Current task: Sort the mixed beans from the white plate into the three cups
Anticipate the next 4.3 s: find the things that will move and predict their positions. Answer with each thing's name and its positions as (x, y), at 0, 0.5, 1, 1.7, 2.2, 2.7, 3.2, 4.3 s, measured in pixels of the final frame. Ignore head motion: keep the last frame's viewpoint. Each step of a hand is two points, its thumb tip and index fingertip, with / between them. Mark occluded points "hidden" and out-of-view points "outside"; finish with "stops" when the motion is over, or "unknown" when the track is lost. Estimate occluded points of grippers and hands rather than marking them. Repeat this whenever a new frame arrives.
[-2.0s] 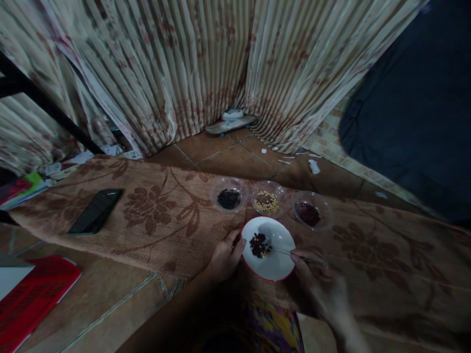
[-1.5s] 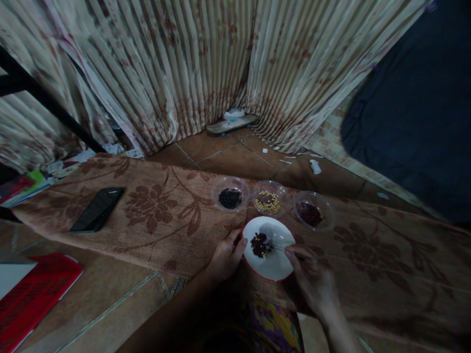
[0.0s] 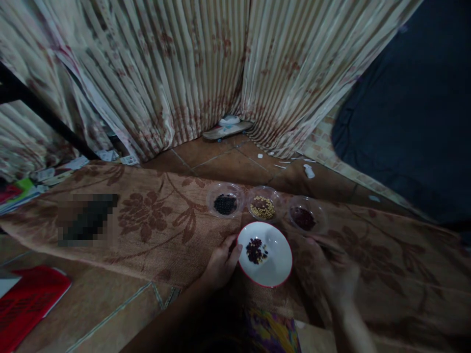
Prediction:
thin metal chopsticks: (318, 244) (287, 252) (284, 252) (297, 249) (286, 253) (286, 254) (286, 254) (345, 229)
right hand: (310, 242)/(308, 240) (282, 252)/(278, 251) (279, 253)/(275, 251) (292, 250)/(289, 248) (283, 256)/(278, 254) (282, 255)/(278, 254) (282, 254)/(278, 253) (342, 229)/(340, 229)

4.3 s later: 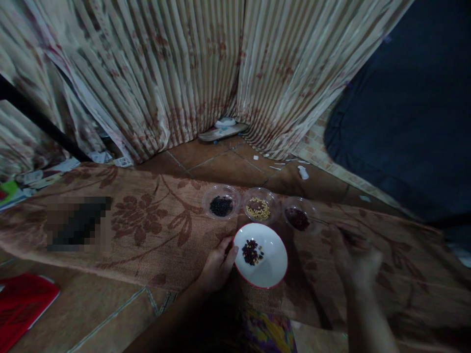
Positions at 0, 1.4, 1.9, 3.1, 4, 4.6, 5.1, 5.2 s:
thin metal chopsticks: (339, 229) (281, 254) (298, 248) (281, 255) (306, 246) (289, 250) (277, 252) (277, 252)
right hand: (335, 229)/(334, 229) (276, 255)/(272, 254) (297, 249)/(293, 247) (277, 256)/(273, 255) (302, 247)/(299, 245) (287, 252)/(284, 249) (273, 255)/(269, 252) (273, 254)/(268, 252)

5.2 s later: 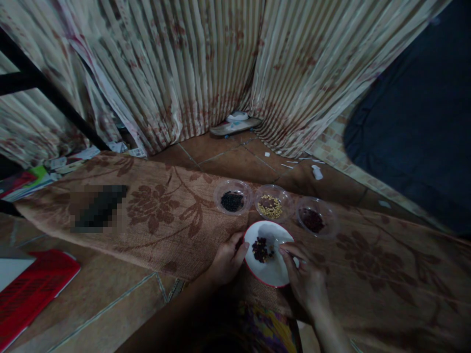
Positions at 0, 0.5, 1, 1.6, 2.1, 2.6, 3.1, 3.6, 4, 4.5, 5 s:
thin metal chopsticks: (288, 251) (289, 251) (360, 237) (302, 253) (281, 260) (288, 266) (298, 257) (292, 255) (290, 256) (322, 249) (352, 246)
right hand: (284, 253)/(279, 251) (284, 253)/(280, 249) (351, 236)/(347, 235) (300, 255)/(298, 252) (279, 261)/(275, 258) (283, 266)/(279, 265) (295, 258)/(292, 257) (289, 254)/(285, 251) (286, 257)/(281, 254) (319, 249)/(315, 247) (347, 245)/(346, 242)

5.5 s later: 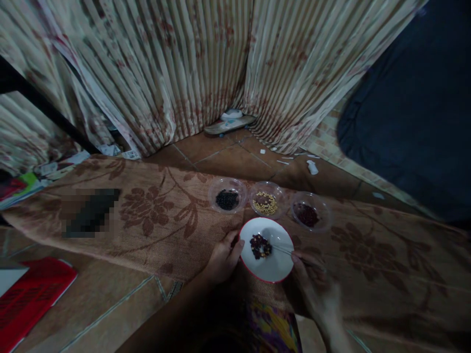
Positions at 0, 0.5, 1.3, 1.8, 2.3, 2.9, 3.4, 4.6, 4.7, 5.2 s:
right hand: (295, 259)/(292, 258) (290, 257)/(287, 256) (291, 257)/(288, 255) (291, 257)/(288, 256) (290, 257)/(288, 256) (290, 257)/(287, 256) (291, 257)/(288, 257) (300, 253)/(299, 250) (298, 254)/(296, 251) (291, 255)/(289, 255)

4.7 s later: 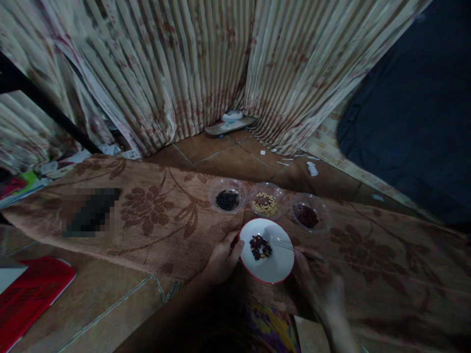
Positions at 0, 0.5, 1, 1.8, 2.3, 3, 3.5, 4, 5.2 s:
thin metal chopsticks: (300, 252) (293, 254) (293, 255) (294, 255) (295, 255) (342, 244) (299, 259) (296, 260) (294, 258)
right hand: (298, 255)/(296, 252) (291, 256)/(289, 256) (292, 258)/(289, 257) (293, 258)/(290, 258) (293, 258)/(290, 258) (338, 239)/(338, 239) (297, 262)/(295, 260) (293, 263)/(290, 262) (290, 262)/(287, 260)

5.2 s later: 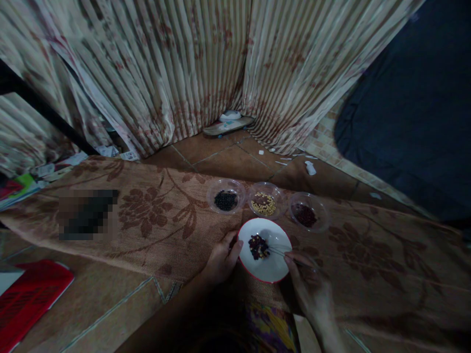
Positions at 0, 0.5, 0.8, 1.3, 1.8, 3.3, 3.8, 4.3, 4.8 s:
thin metal chopsticks: (292, 257) (292, 259) (292, 258) (295, 258) (293, 257) (293, 259) (291, 260) (294, 258) (280, 213)
right hand: (289, 261)/(286, 259) (289, 261)/(287, 259) (290, 260)/(287, 260) (293, 261)/(292, 259) (291, 260)/(288, 259) (290, 263)/(287, 262) (287, 263)/(283, 261) (292, 262)/(290, 260) (270, 211)/(269, 210)

